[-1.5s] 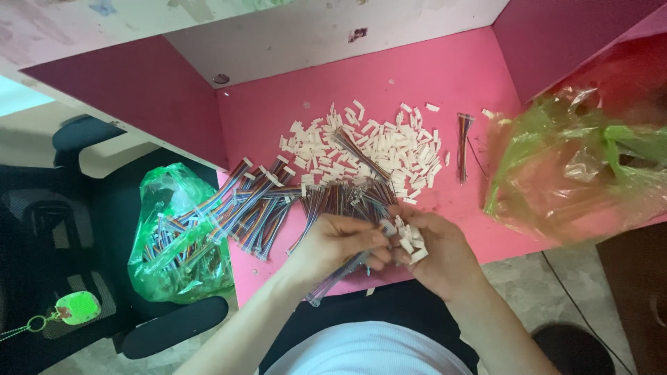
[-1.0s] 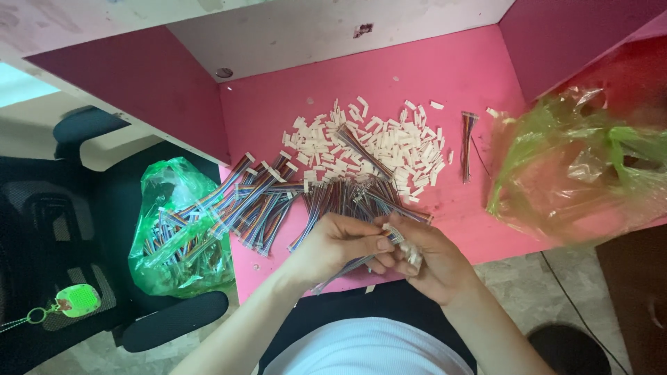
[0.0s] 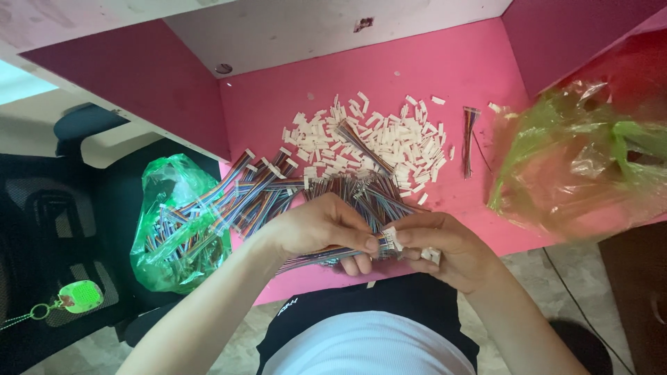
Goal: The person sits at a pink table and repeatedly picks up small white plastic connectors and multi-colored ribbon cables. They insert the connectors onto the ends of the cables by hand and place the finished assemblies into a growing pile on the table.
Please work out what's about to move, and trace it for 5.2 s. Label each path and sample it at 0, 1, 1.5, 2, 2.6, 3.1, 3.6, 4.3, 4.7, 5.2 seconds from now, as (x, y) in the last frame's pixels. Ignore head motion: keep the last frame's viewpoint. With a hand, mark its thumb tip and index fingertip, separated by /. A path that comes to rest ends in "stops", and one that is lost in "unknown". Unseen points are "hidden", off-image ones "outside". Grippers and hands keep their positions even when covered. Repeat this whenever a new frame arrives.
multi-colored ribbon cable: (328, 254) (335, 249) (339, 251) (339, 258) (347, 261) (370, 246) (386, 237) (372, 227) (372, 232) (282, 188)
small white plastic connector: (392, 239) (396, 233) (400, 236) (395, 228) (395, 233) (396, 231) (397, 232) (391, 225) (390, 231) (311, 184)
handful of white connectors: (430, 255) (436, 251) (439, 252) (429, 233) (427, 236) (429, 233) (430, 233) (420, 231) (419, 254) hidden
left hand: (373, 244)/(374, 253) (379, 242)/(376, 250) (385, 242)/(382, 253) (385, 240)/(381, 250) (379, 240)/(374, 256) (377, 233)/(373, 240) (376, 238)/(362, 234) (376, 235)/(368, 247) (375, 236)/(368, 250) (301, 196)/(307, 191)
right hand: (406, 235)/(394, 230) (406, 234)/(395, 227) (409, 235)/(400, 229) (397, 231)/(394, 230) (395, 237)/(392, 232) (400, 233)/(396, 230) (400, 236)/(396, 232) (394, 229)/(389, 225) (396, 230)/(391, 227) (427, 218)/(425, 227)

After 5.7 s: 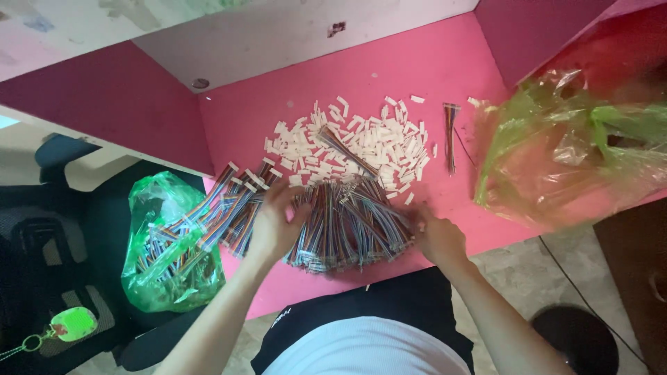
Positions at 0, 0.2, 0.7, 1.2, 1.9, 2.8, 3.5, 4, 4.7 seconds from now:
multi-colored ribbon cable: (389, 208) (392, 215) (364, 205) (350, 223) (325, 283) (326, 291) (314, 290) (305, 285) (308, 276)
handful of white connectors: hidden hidden (417, 274) (416, 269) (416, 261) hidden (414, 261) (425, 266) (428, 265)
left hand: (307, 208)/(301, 190) (338, 224)/(339, 215) (373, 224)/(375, 230) (351, 191)/(366, 192) (375, 236)/(380, 240) (375, 239)/(382, 250) (370, 253)/(377, 261) (368, 259)/(372, 267) (368, 255)/(370, 264)
right hand: (412, 229)/(418, 208) (418, 233)/(422, 227) (392, 239)/(392, 257) (379, 255)/(375, 264) (387, 213)/(372, 223) (387, 219)/(374, 221) (398, 239)/(386, 234) (396, 245)/(384, 244) (397, 244)/(386, 242)

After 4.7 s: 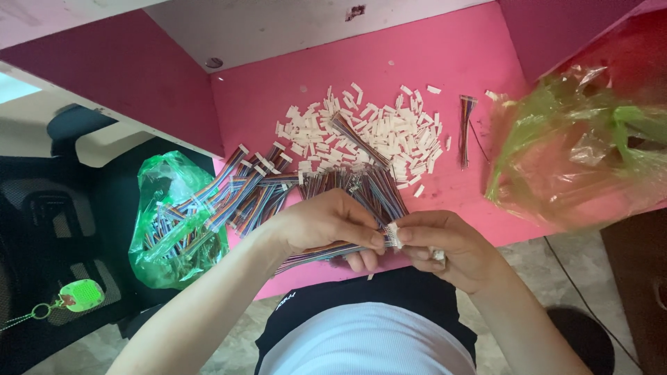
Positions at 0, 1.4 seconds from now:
multi-colored ribbon cable: (328, 252) (364, 226)
small white plastic connector: (393, 235) (385, 223)
handful of white connectors: (438, 254) (419, 254)
right hand: (408, 233)/(396, 230) (395, 227)/(388, 223)

